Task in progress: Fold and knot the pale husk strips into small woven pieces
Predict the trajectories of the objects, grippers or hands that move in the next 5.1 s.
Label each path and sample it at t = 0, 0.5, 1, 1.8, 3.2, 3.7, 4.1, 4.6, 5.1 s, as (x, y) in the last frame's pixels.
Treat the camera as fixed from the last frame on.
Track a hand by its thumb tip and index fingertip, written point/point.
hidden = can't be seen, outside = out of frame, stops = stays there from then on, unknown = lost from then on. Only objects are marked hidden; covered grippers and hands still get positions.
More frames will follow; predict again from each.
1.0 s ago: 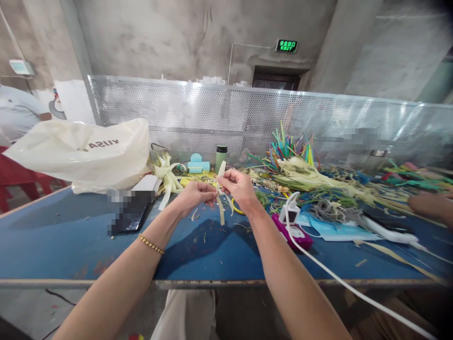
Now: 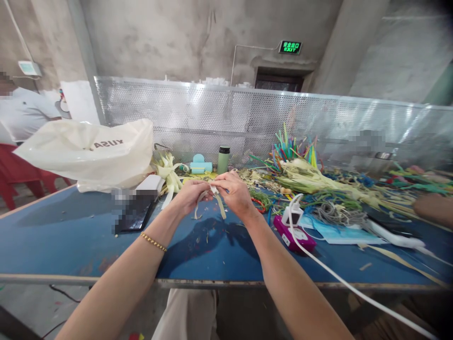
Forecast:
pale woven husk strip: (214, 190) (215, 190) (205, 182) (204, 183) (215, 183) (208, 179) (211, 180) (212, 182) (218, 184)
left hand: (213, 188)/(213, 190) (218, 186)/(216, 189) (209, 179)/(204, 183) (205, 179)/(200, 178) (218, 184)/(212, 186) (209, 177)/(204, 179) (210, 178)/(206, 181) (211, 181)/(207, 183) (219, 185)/(213, 185)
right hand: (215, 185)/(208, 184) (222, 182)/(208, 183) (224, 183)/(216, 181) (208, 193)/(206, 189) (219, 181)/(222, 185) (213, 185)/(213, 190) (215, 184)/(218, 192) (218, 184)/(218, 187) (222, 180)/(225, 183)

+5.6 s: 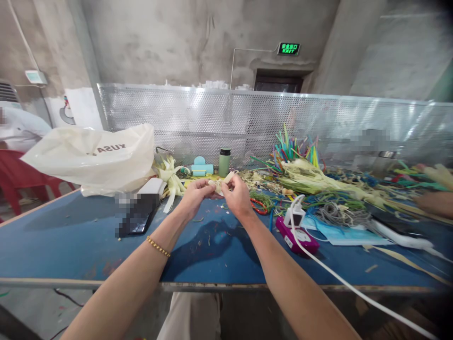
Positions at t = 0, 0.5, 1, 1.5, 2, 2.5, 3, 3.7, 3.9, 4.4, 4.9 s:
pale woven husk strip: (218, 186) (213, 184) (208, 185) (213, 186) (216, 187) (217, 187) (217, 189) (216, 188) stops
left hand: (220, 186)/(217, 190) (212, 182)/(208, 186) (209, 183)/(204, 185) (215, 185)/(211, 186) (218, 186)/(216, 190) (220, 190)/(215, 190) (219, 193)/(218, 190) (222, 194)/(219, 195) (220, 193)/(218, 195) (212, 193)/(213, 195) (218, 193)/(216, 194)
right hand: (223, 184)/(226, 185) (219, 185)/(220, 186) (213, 190)/(209, 185) (217, 186)/(217, 189) (219, 185)/(221, 188) (221, 181)/(221, 187) (222, 188)/(217, 192) (220, 188)/(220, 192) (219, 188)/(219, 192) (222, 188)/(218, 189) (220, 183)/(217, 186)

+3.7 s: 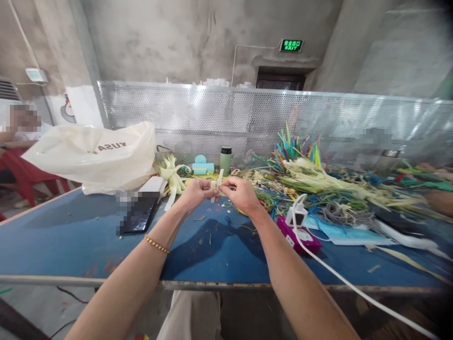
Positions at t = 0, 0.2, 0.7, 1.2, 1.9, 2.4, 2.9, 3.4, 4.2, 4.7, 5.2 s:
pale woven husk strip: (217, 187) (216, 187) (213, 186) (215, 185) (217, 188) (216, 191) (219, 194) (221, 195) (211, 183) (212, 182) (209, 179)
left hand: (224, 193)/(221, 193) (221, 192)/(219, 194) (214, 192)/(214, 194) (219, 192)/(217, 193) (223, 195)/(216, 193) (225, 201)/(217, 197) (221, 206)/(221, 198) (222, 208)/(222, 204) (217, 183)/(215, 182) (213, 179)/(214, 182) (208, 176)/(210, 178)
right hand: (221, 187)/(221, 190) (220, 187)/(221, 191) (223, 186)/(219, 188) (222, 182)/(219, 184) (221, 187)/(219, 191) (220, 192)/(218, 188) (217, 195)/(214, 196) (212, 192)/(210, 195) (217, 191)/(218, 199) stops

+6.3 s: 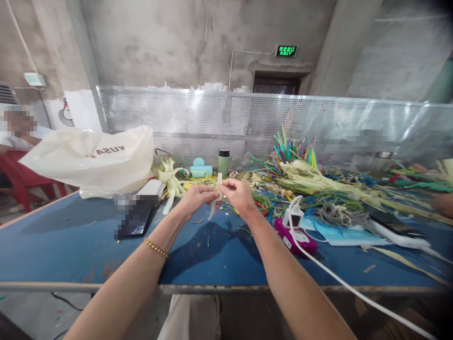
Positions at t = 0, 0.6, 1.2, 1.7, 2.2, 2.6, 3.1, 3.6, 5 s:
left hand: (221, 195)/(221, 198) (217, 187)/(214, 194) (217, 189)/(218, 195) (223, 200)/(226, 193) (217, 189)/(213, 192) (217, 188)/(212, 190) (220, 194)/(220, 193) (221, 195)/(222, 195) (216, 188)/(211, 196)
right hand: (219, 187)/(220, 190) (215, 191)/(221, 197) (218, 191)/(221, 195) (211, 192)/(214, 194) (216, 188)/(218, 190) (218, 185)/(221, 190) (215, 187)/(215, 193) (217, 187)/(222, 195) (212, 191)/(217, 197)

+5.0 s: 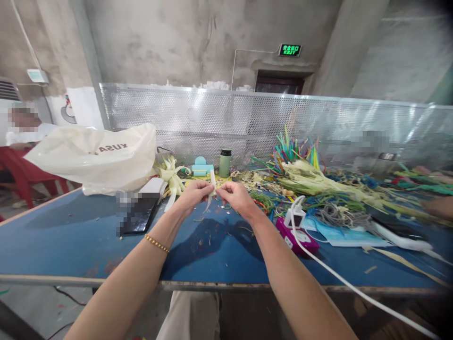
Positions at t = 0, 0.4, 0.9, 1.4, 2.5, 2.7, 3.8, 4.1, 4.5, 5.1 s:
left hand: (218, 187)/(213, 195) (222, 193)/(216, 193) (221, 192)/(215, 192) (223, 192)/(215, 201) (215, 186)/(214, 193) (218, 191)/(211, 195) (219, 191)/(214, 194) (216, 192)/(216, 191) (217, 194)/(223, 190) (220, 193)/(218, 197)
right hand: (215, 189)/(219, 196) (219, 189)/(221, 193) (222, 187)/(223, 193) (219, 186)/(222, 193) (215, 191)/(216, 194) (217, 190)/(219, 194) (213, 190)/(216, 191) (216, 189)/(219, 190) (218, 187)/(221, 189) (221, 180)/(221, 188)

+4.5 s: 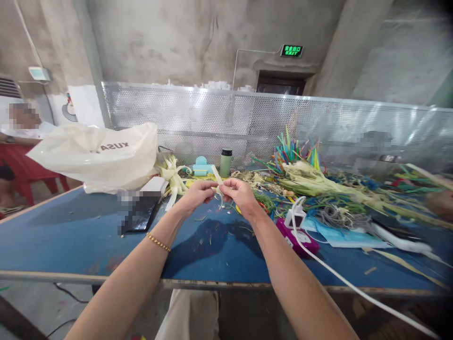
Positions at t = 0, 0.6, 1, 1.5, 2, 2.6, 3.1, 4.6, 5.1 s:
left hand: (218, 194)/(224, 189) (221, 192)/(219, 197) (218, 189)/(213, 194) (218, 189)/(210, 193) (218, 186)/(215, 193) (218, 187)/(214, 193) (222, 191)/(216, 197) (225, 200)/(215, 203) (224, 197)/(217, 203)
right hand: (219, 187)/(222, 189) (222, 179)/(222, 188) (214, 190)/(218, 198) (220, 190)/(221, 196) (215, 187)/(216, 197) (216, 192)/(218, 194) (220, 184)/(223, 192) (224, 179)/(225, 187) (216, 188)/(222, 194)

